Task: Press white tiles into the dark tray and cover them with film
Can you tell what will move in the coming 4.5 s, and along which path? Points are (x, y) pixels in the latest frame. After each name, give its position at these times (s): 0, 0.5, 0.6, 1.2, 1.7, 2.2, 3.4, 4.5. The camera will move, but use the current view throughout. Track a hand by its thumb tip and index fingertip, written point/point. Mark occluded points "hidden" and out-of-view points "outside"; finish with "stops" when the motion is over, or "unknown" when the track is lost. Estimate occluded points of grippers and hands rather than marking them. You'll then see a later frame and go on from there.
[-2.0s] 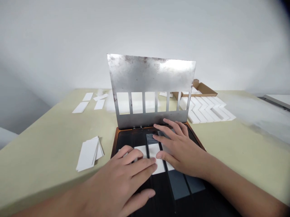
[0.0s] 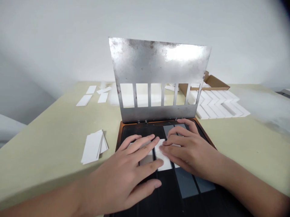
clear film strip: (182, 172) (182, 172) (182, 172) (182, 172) (180, 155) stops
left hand: (156, 178)/(164, 165) (167, 176)/(165, 168) (172, 166)/(163, 168) (180, 197)/(185, 182) (185, 202)/(184, 184) (184, 205)/(184, 182) (185, 207)/(185, 182) (184, 208)/(184, 182)
right hand: (167, 150)/(165, 153) (188, 131)/(184, 140) (187, 126)/(180, 132) (182, 165)/(174, 133) (185, 166)/(177, 137) (185, 166)/(177, 140) stops

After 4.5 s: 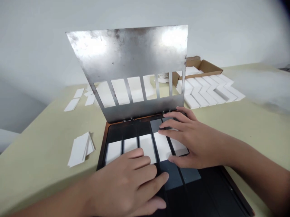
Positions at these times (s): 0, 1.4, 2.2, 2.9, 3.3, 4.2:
clear film strip: (164, 151) (164, 151) (162, 144) (162, 143) (161, 143) (163, 147)
left hand: (165, 201)/(167, 177) (160, 182)/(165, 165) (167, 190)/(173, 166) (162, 177)/(166, 158) (160, 172)/(161, 154) (162, 182)/(164, 170)
right hand: (169, 159)/(160, 136) (174, 185)/(160, 134) (163, 147)/(161, 135) (170, 140)/(162, 136) (161, 162)/(161, 136) (164, 138)/(163, 137)

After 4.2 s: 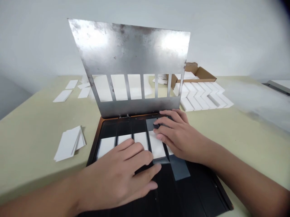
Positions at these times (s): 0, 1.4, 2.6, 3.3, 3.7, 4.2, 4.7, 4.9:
left hand: (154, 179)/(157, 168) (158, 193)/(159, 174) (157, 194)/(158, 174) (158, 193)/(158, 174) (154, 173)/(159, 159) (151, 165)/(157, 152) (159, 188)/(164, 168) (156, 179)/(162, 160)
right hand: (159, 137)/(157, 136) (159, 156)/(155, 136) (159, 155)/(156, 134) (161, 149)/(156, 135) (161, 143)/(156, 135) (158, 154)/(155, 135) (160, 145)/(157, 136) (161, 143)/(157, 136)

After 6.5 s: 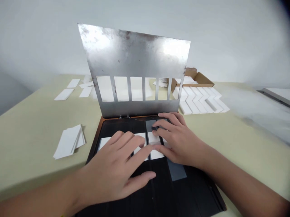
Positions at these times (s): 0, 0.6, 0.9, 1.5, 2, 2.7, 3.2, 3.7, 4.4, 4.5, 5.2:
clear film strip: (177, 169) (177, 169) (177, 169) (177, 169) (177, 169) (177, 169) (177, 169) (177, 169) (177, 169) (170, 144) (170, 145)
left hand: (152, 168)/(153, 151) (154, 173)/(158, 154) (154, 176)/(156, 156) (155, 178)/(157, 155) (154, 179)/(156, 154) (152, 173)/(155, 155) (152, 173)/(155, 154) (161, 163)/(153, 160) (169, 186)/(175, 170) (166, 186)/(174, 169) (170, 190)/(174, 169)
right hand: (153, 146)/(155, 136) (159, 137)/(155, 136) (157, 135)/(153, 130) (156, 137)/(155, 133) (158, 140)/(156, 144) (158, 142)/(159, 146) (159, 143)/(160, 148) (176, 112)/(172, 127) (172, 153)/(165, 128) (173, 157)/(165, 129) (174, 157)/(166, 131)

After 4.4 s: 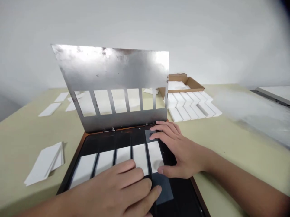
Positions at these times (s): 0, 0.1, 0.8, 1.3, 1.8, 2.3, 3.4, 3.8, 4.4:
left hand: (152, 215)/(160, 193) (150, 214)/(160, 192) outside/(160, 190) outside/(159, 191) outside/(159, 191) outside/(159, 190) outside/(159, 191) outside/(162, 193) (151, 195)/(157, 169)
right hand: (160, 170)/(152, 141) (161, 174)/(152, 143) (162, 174)/(153, 145) (163, 174)/(153, 146) (162, 173)/(153, 145) (164, 169)/(154, 147) (163, 162)/(155, 148) (162, 163)/(157, 150) (160, 188)/(156, 151)

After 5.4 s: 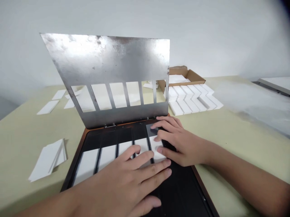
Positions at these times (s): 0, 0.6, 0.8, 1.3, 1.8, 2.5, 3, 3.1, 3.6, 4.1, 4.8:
left hand: (163, 199)/(172, 172) (161, 192)/(165, 163) (159, 189)/(163, 162) (158, 182)/(161, 155) (156, 183)/(160, 150) (161, 193)/(165, 167) (160, 193)/(162, 164) (160, 193)/(162, 164) (160, 196)/(162, 164) (160, 190)/(163, 161) (158, 192)/(163, 161)
right hand: (161, 150)/(158, 144) (165, 154)/(159, 145) (165, 169)/(159, 145) (162, 157)/(158, 145) (164, 146)/(159, 145) (159, 149)/(158, 145) (156, 138)/(152, 131) (156, 140)/(154, 136) (158, 145)/(156, 147) (159, 148)/(158, 151) (159, 147)/(157, 151)

